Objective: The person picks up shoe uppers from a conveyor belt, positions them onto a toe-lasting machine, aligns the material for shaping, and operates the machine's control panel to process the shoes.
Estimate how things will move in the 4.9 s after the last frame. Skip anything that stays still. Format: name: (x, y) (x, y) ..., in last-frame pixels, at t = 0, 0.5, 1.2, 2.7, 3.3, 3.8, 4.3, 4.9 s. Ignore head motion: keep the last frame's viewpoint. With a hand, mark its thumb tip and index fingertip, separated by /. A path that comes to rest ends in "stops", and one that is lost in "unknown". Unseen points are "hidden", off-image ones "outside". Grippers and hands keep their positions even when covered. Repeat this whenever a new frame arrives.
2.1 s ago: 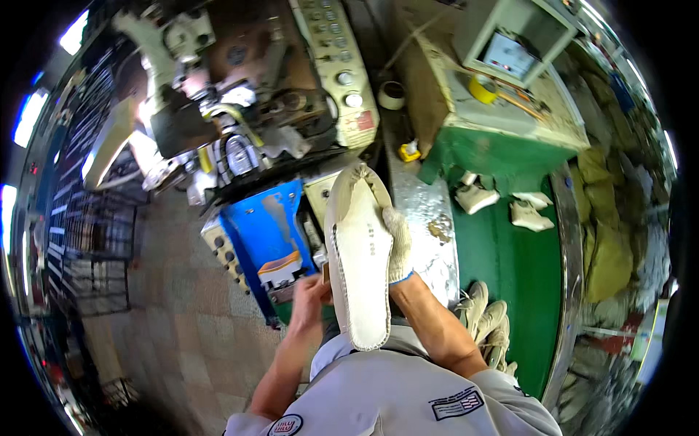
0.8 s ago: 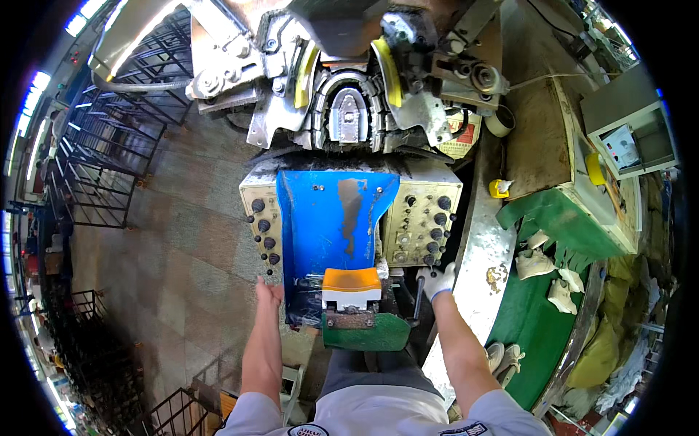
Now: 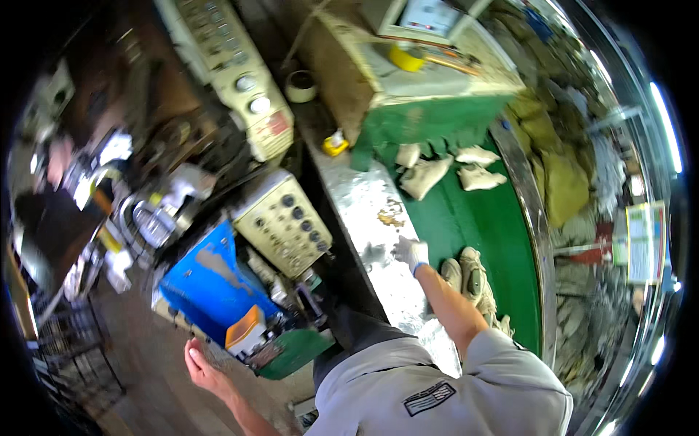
beige sneaker on last: (425, 177) (437, 179) (256, 304) (155, 280) (166, 280) (154, 295) (147, 304) (157, 291)
beige sneaker on last: (479, 178) (479, 178) (479, 178) (479, 178) (479, 178) (479, 178) (479, 203) (287, 275)
left hand: (197, 350)/(197, 341) (223, 325)/(228, 330) (222, 272)/(223, 272) (196, 279)/(196, 262) (197, 299)/(177, 293) (155, 318)/(136, 312) (165, 320)/(153, 319) (205, 291)/(179, 289)
right hand: (403, 236)/(397, 241) (421, 186)/(423, 187) (289, 268)/(275, 263) (191, 248)/(191, 246) (363, 238)/(358, 233) (470, 209)/(468, 220) (475, 215)/(464, 209) (320, 260)/(302, 257)

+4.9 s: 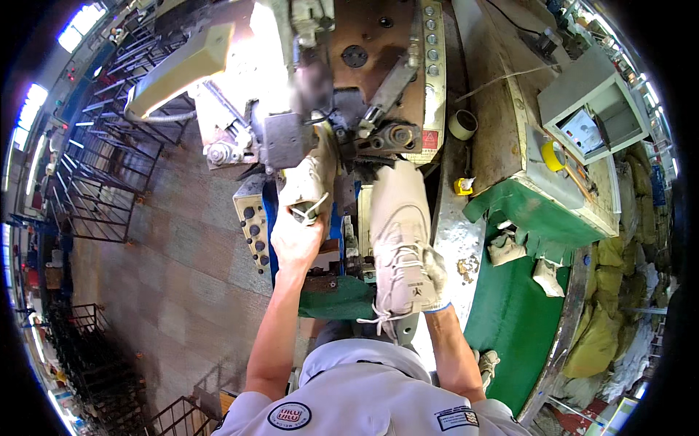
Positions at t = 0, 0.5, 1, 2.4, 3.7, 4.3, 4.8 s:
beige sneaker on last: (309, 180) (287, 198) hidden hidden (437, 306) hidden hidden
beige sneaker on last: (401, 245) (350, 237) (317, 190) (329, 176) (327, 187) (291, 192) (306, 180)
beige sneaker on last: (506, 250) (506, 250) (506, 250) (506, 250) (506, 250) (509, 261) (453, 271)
left hand: (322, 213)/(298, 196) (282, 223)/(277, 193) (289, 164)/(291, 160) (299, 203)/(308, 199) (305, 231)/(299, 214) (284, 208)/(269, 194) (299, 218)/(284, 199)
right hand: (427, 253)/(411, 243) (378, 235)/(367, 222) (338, 183)/(338, 170) (363, 186)/(353, 183) (458, 278)/(445, 274) (500, 259)/(504, 269) (456, 273)/(439, 259)

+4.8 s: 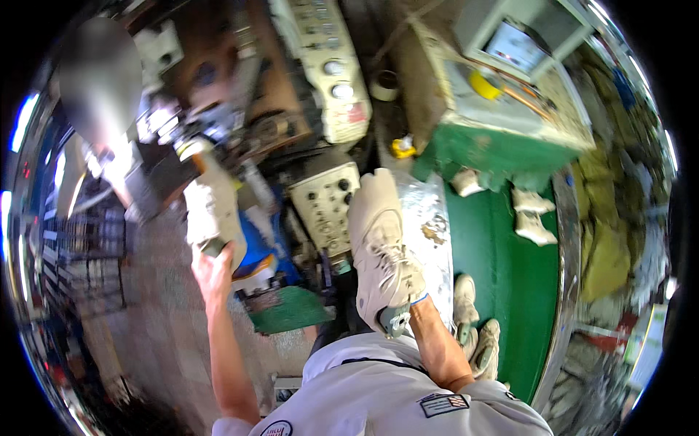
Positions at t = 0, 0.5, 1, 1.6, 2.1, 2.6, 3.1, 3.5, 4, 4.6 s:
beige sneaker on last: (214, 213) (204, 296) (204, 296) (204, 296) (274, 312) (199, 299) (462, 283) (469, 315) (469, 315) hidden
beige sneaker on last: (383, 251) (229, 232) (215, 211) (220, 207) (222, 216) (222, 216) (222, 216) (224, 225) (226, 235) (229, 247)
beige sneaker on last: (534, 229) (534, 229) (534, 229) (534, 229) (534, 229) (534, 229) (534, 229) (534, 229) (520, 244) (292, 254)
left hand: (227, 246)/(211, 234) (212, 217)/(216, 209) (203, 205)/(213, 202) (229, 219)/(242, 206) (292, 294)/(294, 281) (228, 327)/(185, 302) (203, 240)/(186, 226) (198, 224)/(186, 219) (197, 235)/(180, 225) (215, 264)/(205, 238)
right hand: (403, 245)/(383, 235) (260, 216)/(259, 205) (243, 192)/(243, 188) (249, 190)/(249, 189) (357, 235)/(362, 228) (253, 306)/(267, 260) (471, 257)/(463, 258) (514, 250)/(516, 261) (516, 261)/(512, 250) (322, 247)/(310, 230)

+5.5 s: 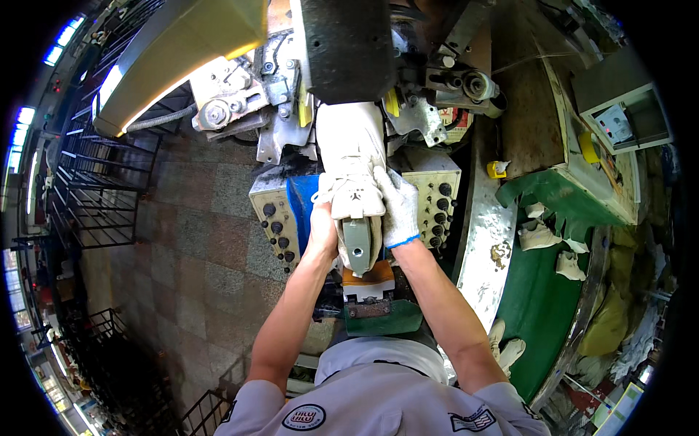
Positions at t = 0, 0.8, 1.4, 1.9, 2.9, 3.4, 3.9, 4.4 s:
beige sneaker on last: hidden (337, 262) (341, 259) (384, 302) hidden hidden hidden hidden
beige sneaker on last: (353, 185) (350, 186) (350, 186) (350, 186) (316, 200) (329, 210) (330, 248) (332, 284)
beige sneaker on last: (538, 237) (538, 237) (538, 237) (538, 237) (537, 258) (436, 266) (358, 192) (353, 178)
left hand: (334, 186)/(351, 179) (348, 269)/(329, 246) (348, 270)/(327, 244) (351, 279)/(367, 262) (323, 220)/(304, 203) (309, 245)/(296, 208) (321, 169)/(309, 156) (326, 173)/(347, 177)
right hand: (376, 170)/(368, 165) (466, 230)/(448, 214) (472, 251)/(464, 238) (416, 280)/(395, 246) (535, 270)/(527, 259) (463, 255)/(436, 233) (388, 176)/(374, 159) (381, 159)/(369, 156)

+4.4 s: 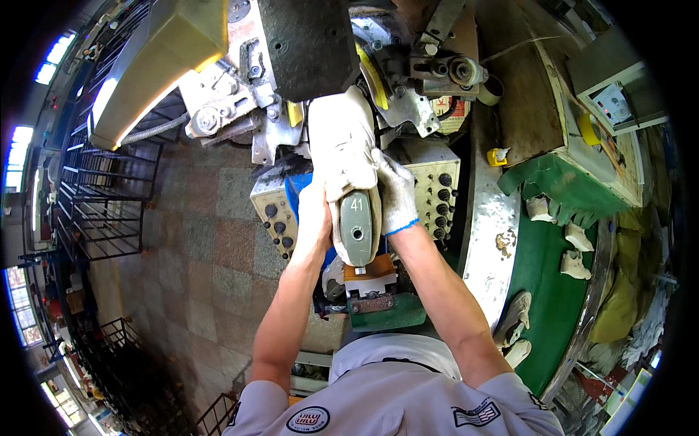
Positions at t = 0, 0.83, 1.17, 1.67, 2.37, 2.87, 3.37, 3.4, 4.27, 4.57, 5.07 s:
beige sneaker on last: (333, 281) (340, 268) (342, 264) (404, 310) (522, 345) hidden hidden hidden hidden hidden hidden
beige sneaker on last: (346, 174) (348, 184) (348, 184) (348, 184) hidden hidden (321, 181) (325, 190) (332, 277) stops
beige sneaker on last: (575, 265) (575, 265) (575, 265) (575, 265) (575, 265) (568, 273) (503, 268) (500, 268) (350, 179) stops
left hand: (321, 171)/(343, 174) (352, 264)/(330, 239) (347, 279)/(335, 260) (344, 321)/(355, 298) (310, 180)/(290, 162) (334, 185)/(307, 168) (314, 236)/(301, 203) (312, 246)/(300, 213) (307, 155)/(303, 144) (320, 179)/(339, 171) (328, 184)/(343, 173)
right hand: (375, 154)/(363, 152) (467, 212)/(439, 200) (475, 246)/(463, 237) (469, 280)/(432, 241) (538, 311)/(538, 320) (565, 274)/(561, 270) (514, 265)/(493, 250) (510, 266)/(485, 248) (376, 159)/(365, 148) (373, 159)/(362, 157) (372, 163)/(362, 166)

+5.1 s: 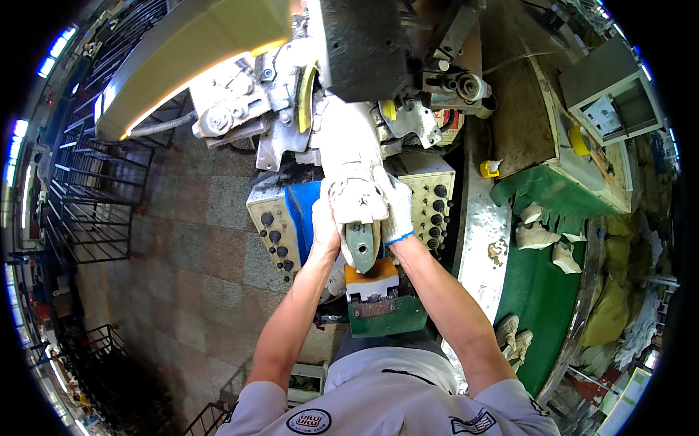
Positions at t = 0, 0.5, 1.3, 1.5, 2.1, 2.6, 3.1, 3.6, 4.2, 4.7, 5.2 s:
beige sneaker on last: (335, 281) (344, 272) (345, 268) (330, 299) (463, 291) (508, 319) hidden hidden hidden hidden hidden
beige sneaker on last: (355, 183) (355, 193) (355, 193) (355, 193) (355, 193) (314, 201) (358, 253) hidden hidden hidden hidden
beige sneaker on last: (536, 237) (536, 237) (536, 237) (536, 237) (536, 237) (536, 237) (538, 275) (455, 263) (364, 186) (357, 180) (361, 187)
left hand: (331, 191)/(345, 181) (346, 287)/(336, 265) (344, 290)/(332, 273) (323, 320)/(319, 306) (341, 270)/(328, 257) (315, 219)/(293, 197) (306, 254)/(298, 242) (406, 227)/(400, 225) (321, 187)/(303, 168) (330, 196)/(344, 181) (342, 192)/(357, 181)
right hand: (377, 171)/(366, 174) (470, 247)/(461, 235) (478, 262)/(470, 249) (467, 266)/(457, 249) (507, 282)/(480, 259) (526, 259)/(528, 268) (529, 286)/(517, 273) (469, 250)/(444, 235) (390, 173)/(376, 158) (381, 174)/(366, 171) (381, 170)/(368, 180)

